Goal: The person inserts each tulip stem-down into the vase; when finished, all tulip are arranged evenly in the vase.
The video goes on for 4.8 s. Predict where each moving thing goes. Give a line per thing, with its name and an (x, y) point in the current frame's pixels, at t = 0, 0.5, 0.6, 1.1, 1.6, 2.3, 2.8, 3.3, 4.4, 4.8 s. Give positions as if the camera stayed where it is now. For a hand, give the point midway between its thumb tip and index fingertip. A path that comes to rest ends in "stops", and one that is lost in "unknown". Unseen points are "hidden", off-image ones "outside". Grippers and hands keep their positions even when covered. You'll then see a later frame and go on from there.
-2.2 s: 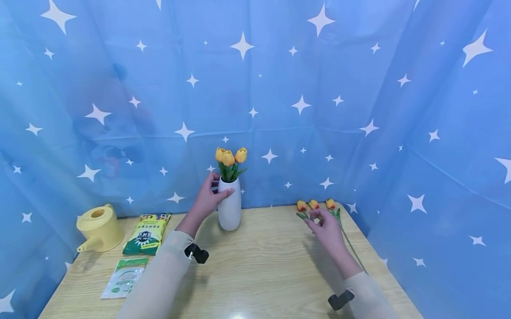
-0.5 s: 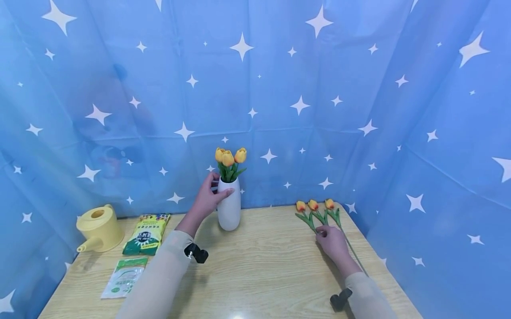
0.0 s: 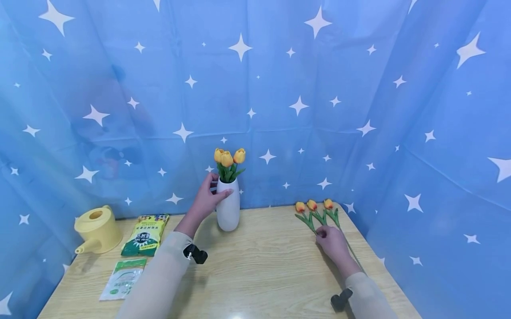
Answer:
yellow artificial tulip: (308, 221) (306, 221) (306, 219) (298, 208) (293, 203) (308, 197) (310, 183) (299, 163) (269, 154) (252, 151)
right hand: (324, 235) (321, 233) (321, 232) (314, 225) (308, 222) (299, 208) (297, 187) (284, 168) (258, 162) (246, 163)

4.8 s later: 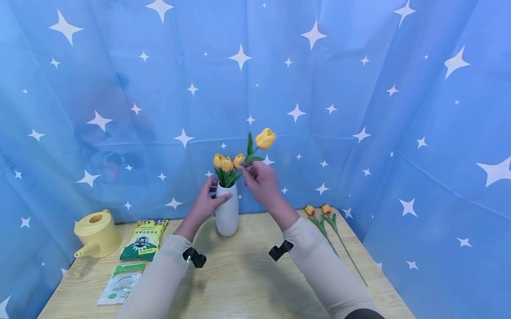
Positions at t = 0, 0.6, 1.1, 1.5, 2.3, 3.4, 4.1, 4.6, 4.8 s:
yellow artificial tulip: (252, 156) (224, 164) (218, 165) (217, 165) (219, 171) stops
right hand: (245, 167) (228, 178) (226, 183) (225, 179) (226, 182) (227, 183) (247, 186) (286, 204) (304, 211)

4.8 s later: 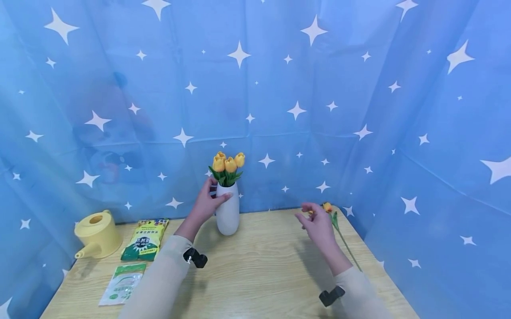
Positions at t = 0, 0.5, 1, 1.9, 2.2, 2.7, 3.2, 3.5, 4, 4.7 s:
yellow artificial tulip: (322, 225) (322, 225) (322, 225) (321, 223) (318, 214) (302, 202) (311, 197) (318, 201) (316, 189) (288, 168)
right hand: (305, 210) (332, 224) (335, 232) (336, 234) (333, 227) (318, 218) (310, 211) (304, 206) (296, 190) (266, 174)

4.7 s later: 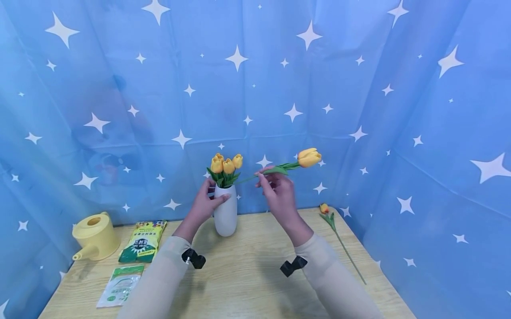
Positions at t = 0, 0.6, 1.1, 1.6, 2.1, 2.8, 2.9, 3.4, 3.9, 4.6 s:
yellow artificial tulip: (284, 167) (252, 156) (229, 161) (224, 169) (224, 171) (222, 172) stops
right hand: (263, 174) (245, 170) (233, 174) (229, 184) (230, 178) (230, 182) (229, 182) (229, 185) (233, 184) (263, 198)

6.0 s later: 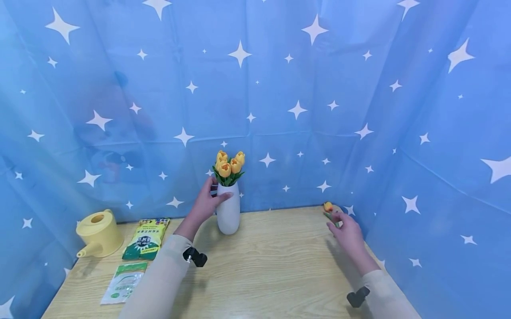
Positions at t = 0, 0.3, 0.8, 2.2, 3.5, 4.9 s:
yellow artificial tulip: (333, 216) (333, 216) (335, 221) (323, 209) (312, 194) (301, 161)
right hand: (336, 221) (343, 225) (348, 231) (339, 225) (314, 206) (285, 169)

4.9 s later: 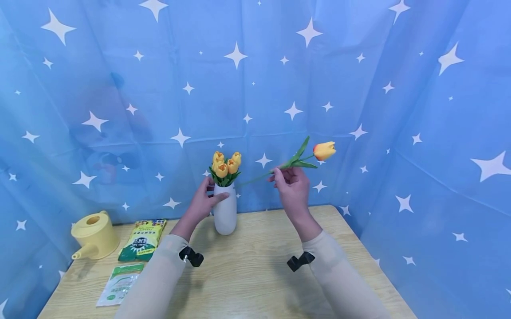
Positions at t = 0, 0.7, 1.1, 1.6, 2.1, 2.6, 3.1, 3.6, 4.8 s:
yellow artificial tulip: (296, 161) (266, 152) (253, 154) (243, 162) (236, 164) (235, 164) (234, 164) (233, 167) (231, 170)
right hand: (281, 169) (258, 165) (249, 169) (240, 177) (236, 181) (238, 175) (236, 176) (235, 180) (233, 184)

